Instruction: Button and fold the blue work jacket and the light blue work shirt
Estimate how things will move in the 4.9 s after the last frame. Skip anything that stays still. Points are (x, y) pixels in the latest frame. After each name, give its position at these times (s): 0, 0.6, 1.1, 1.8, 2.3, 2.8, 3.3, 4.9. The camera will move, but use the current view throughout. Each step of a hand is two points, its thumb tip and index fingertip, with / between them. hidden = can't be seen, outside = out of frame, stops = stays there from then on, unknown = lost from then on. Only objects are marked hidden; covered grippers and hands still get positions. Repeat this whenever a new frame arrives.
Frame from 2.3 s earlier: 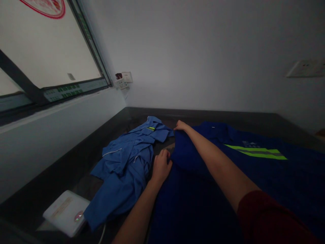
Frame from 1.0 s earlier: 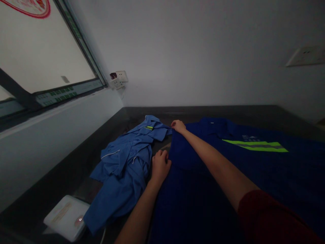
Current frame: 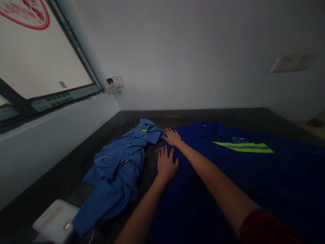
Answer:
dark blue work jacket: (223, 180) (220, 179) (217, 176) (206, 185) (206, 185) (206, 185) (206, 185) (212, 183)
left hand: (177, 158)/(173, 148) (173, 162)/(167, 152) (173, 165)/(172, 154) (172, 165)/(174, 155) (177, 145)/(175, 138) (174, 142)/(169, 135) (197, 139)/(198, 132) (227, 151)/(225, 154)
right hand: (163, 136)/(164, 131) (168, 135)/(166, 132) (161, 137)/(162, 130) (183, 149)/(179, 142) (270, 165)/(271, 153) (255, 173)/(253, 159) (322, 172)/(313, 164) (295, 191)/(270, 175)

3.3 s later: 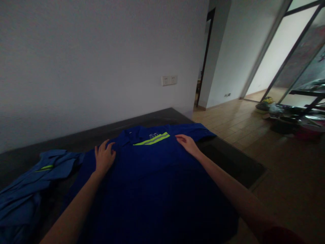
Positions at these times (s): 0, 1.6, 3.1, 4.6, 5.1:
dark blue work jacket: (147, 183) (151, 178) (145, 190) (146, 178) (142, 178)
left hand: (112, 149)/(114, 143) (131, 149)/(137, 152) (102, 192)/(102, 194) (166, 125)/(164, 125) (166, 122)/(163, 124)
right hand: (177, 139)/(175, 137) (172, 156)/(162, 153) (185, 144)/(185, 137) (186, 141)/(183, 144) (187, 140)/(184, 141)

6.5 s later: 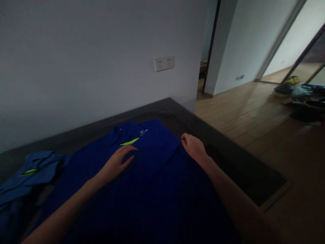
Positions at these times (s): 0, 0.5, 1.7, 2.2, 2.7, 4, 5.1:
dark blue work jacket: (137, 186) (129, 201) (123, 202) (129, 196) (128, 194) (144, 171) (137, 179)
left hand: (133, 158)/(137, 152) (61, 233)/(61, 230) (49, 205)/(52, 204) (60, 204)/(56, 188) (55, 201)/(54, 192) (160, 118)/(159, 117) (166, 131)/(163, 125)
right hand: (183, 141)/(182, 140) (180, 144)/(179, 141) (180, 143)/(176, 141) (179, 144)/(175, 144) (178, 147)/(173, 146) (166, 156)/(167, 145) (165, 158)/(170, 144)

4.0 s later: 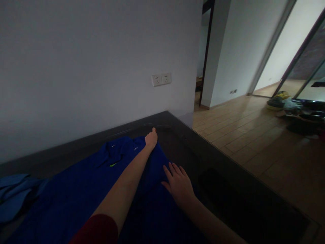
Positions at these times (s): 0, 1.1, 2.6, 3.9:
dark blue work jacket: (135, 202) (126, 214) outside outside
left hand: (156, 134)/(155, 132) (163, 149)/(159, 142) outside outside

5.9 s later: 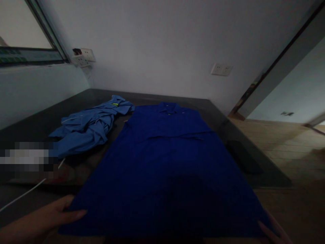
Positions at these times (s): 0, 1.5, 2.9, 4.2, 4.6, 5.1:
dark blue work jacket: (165, 159) hidden (169, 137) (167, 138) (170, 139) (168, 141)

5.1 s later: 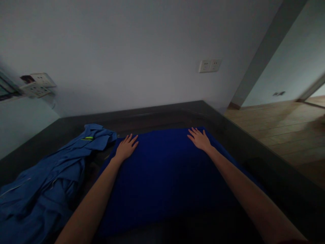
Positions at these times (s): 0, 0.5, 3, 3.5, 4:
dark blue work jacket: (168, 173) (168, 172) (172, 176) (171, 172) (174, 170)
left hand: (138, 143)/(138, 136) (127, 140)/(128, 134) unknown
right hand: (187, 136)/(188, 130) (197, 134)/(197, 127) outside/(78, 239) (79, 242)/(74, 236) (105, 215)/(85, 204)

